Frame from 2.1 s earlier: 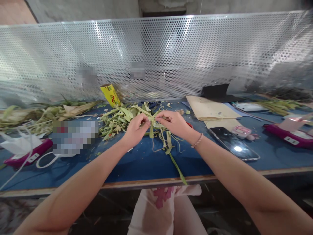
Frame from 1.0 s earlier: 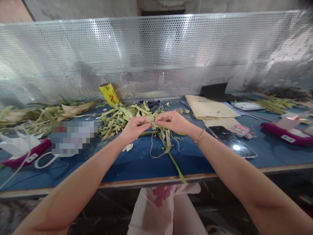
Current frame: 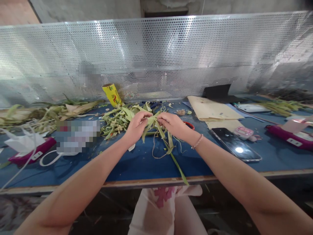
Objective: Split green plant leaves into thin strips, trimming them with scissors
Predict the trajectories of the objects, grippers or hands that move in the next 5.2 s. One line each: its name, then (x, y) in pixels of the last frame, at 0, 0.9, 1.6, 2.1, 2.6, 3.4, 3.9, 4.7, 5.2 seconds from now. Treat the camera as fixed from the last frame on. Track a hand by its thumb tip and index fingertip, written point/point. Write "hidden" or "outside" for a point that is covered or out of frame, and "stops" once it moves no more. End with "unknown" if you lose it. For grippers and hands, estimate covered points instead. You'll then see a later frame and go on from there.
left hand: (149, 122)/(153, 120) (152, 119)/(153, 121) (151, 124)/(152, 121) (151, 124)/(153, 122) (156, 126)/(154, 122) (152, 123)/(156, 119) (154, 125)/(154, 120) (145, 114)/(151, 118) (146, 113)/(149, 118)
right hand: (158, 120)/(158, 125) (159, 120)/(159, 117) (157, 122)/(156, 124) (157, 123)/(153, 125) (159, 120)/(156, 122) (156, 122)/(154, 116) (157, 121)/(152, 112) (158, 124)/(149, 111) (159, 125)/(152, 108)

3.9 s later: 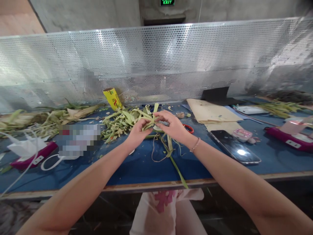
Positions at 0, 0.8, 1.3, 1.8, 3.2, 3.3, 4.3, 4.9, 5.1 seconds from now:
left hand: (154, 128)/(154, 123) (145, 118)/(150, 121) (146, 117)/(149, 121) (153, 126)/(149, 125) (153, 127)/(151, 126) (153, 125)/(151, 125) (156, 131)/(153, 132) (156, 131)/(154, 129) (156, 131)/(154, 129)
right hand: (157, 124)/(151, 116) (157, 128)/(148, 114) (159, 128)/(152, 112) (160, 127)/(152, 111) (161, 127)/(149, 116) (161, 128)/(149, 117) (158, 128)/(157, 132) stops

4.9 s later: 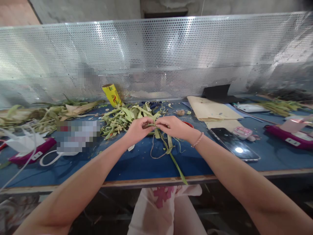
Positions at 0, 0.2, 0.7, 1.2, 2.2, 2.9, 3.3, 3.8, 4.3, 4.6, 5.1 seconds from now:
pale green leaf strip bundle: (155, 122) (155, 122) (155, 120) (155, 122) (152, 120) (153, 119) (154, 120) (154, 120) (158, 114) (159, 112) (153, 115)
left hand: (155, 128)/(154, 126) (155, 128)/(154, 126) (155, 127)/(152, 125) (154, 127)/(153, 125) (152, 123)/(147, 123) (152, 123)/(153, 121) (152, 125)/(153, 116) (152, 126)/(153, 118) (139, 120)/(140, 115) (161, 139)/(165, 133) (142, 115)/(144, 114)
right hand: (158, 126)/(158, 130) (157, 125)/(156, 129) (161, 119)/(158, 119) (158, 125)/(158, 128) (156, 123)/(156, 125) (157, 120)/(157, 122) (155, 121)/(156, 123) (155, 121)/(154, 116) (162, 108)/(164, 110) (165, 106)/(167, 108) (157, 115)/(160, 114)

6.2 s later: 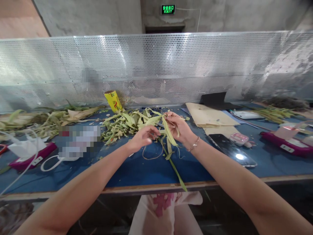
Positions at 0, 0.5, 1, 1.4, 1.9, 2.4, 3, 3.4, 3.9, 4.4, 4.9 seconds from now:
pale green leaf strip bundle: (162, 119) (156, 123) (154, 125) (151, 126) (149, 128) (150, 127) (150, 127) (150, 125) (150, 126) (152, 125) (153, 125)
left hand: (152, 137)/(158, 132) (149, 123)/(150, 121) (152, 128)/(154, 127) (149, 123)/(147, 127) (148, 122)/(145, 127) (150, 123)/(146, 127) (151, 126)/(147, 122) (151, 126)/(146, 123) (152, 127)/(147, 122) (152, 126)/(150, 124) (154, 128)/(150, 124)
right hand: (166, 120)/(169, 117) (160, 124)/(161, 122) (156, 127)/(157, 124) (160, 125)/(157, 115) (149, 141)/(149, 144) (150, 140)/(148, 144) (152, 135)/(149, 140) (152, 136)/(148, 141) (154, 135)/(150, 140) (156, 130)/(158, 126) (155, 128)/(155, 126)

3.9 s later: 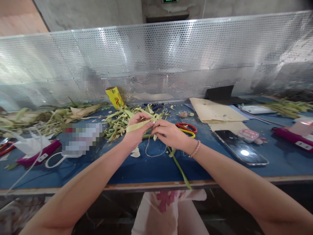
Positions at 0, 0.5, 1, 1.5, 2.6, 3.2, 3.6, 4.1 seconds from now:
left hand: (154, 123)/(148, 119) (155, 123)/(152, 120) (156, 125)/(152, 120) (156, 126)/(157, 123) (155, 123)/(154, 122) (151, 117)/(150, 120) (152, 118)/(153, 119) (155, 121)/(153, 122)
right hand: (156, 132)/(152, 137) (159, 126)/(160, 123) (158, 124)/(158, 122) (161, 123)/(162, 127) (158, 123)/(159, 121) (159, 125)/(155, 123) (160, 125)/(157, 115) (160, 124)/(155, 115)

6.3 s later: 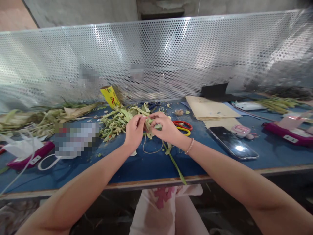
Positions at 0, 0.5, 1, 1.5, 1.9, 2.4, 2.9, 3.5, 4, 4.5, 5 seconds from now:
pale green leaf strip bundle: (148, 121) (151, 119) (153, 120) (150, 121) (151, 122) (150, 122) (153, 124) (153, 119) (154, 121) (153, 121) (151, 120)
left hand: (145, 118)/(147, 121) (151, 124)/(148, 119) (153, 124)/(148, 123) (150, 123)/(151, 124) (151, 121)/(149, 124) (150, 118)/(147, 121) (152, 120)/(149, 123) (153, 122)/(151, 120) (156, 126)/(153, 123) (154, 125)/(153, 124) (154, 125)/(152, 126)
right hand: (150, 128)/(153, 131) (158, 119)/(160, 121) (156, 116)/(159, 119) (151, 124)/(152, 126) (155, 120)/(155, 122) (157, 123)/(149, 122) (153, 123)/(151, 124) (153, 120)/(157, 122) (152, 124)/(157, 119) (153, 126)/(155, 118) (154, 125)/(153, 120)

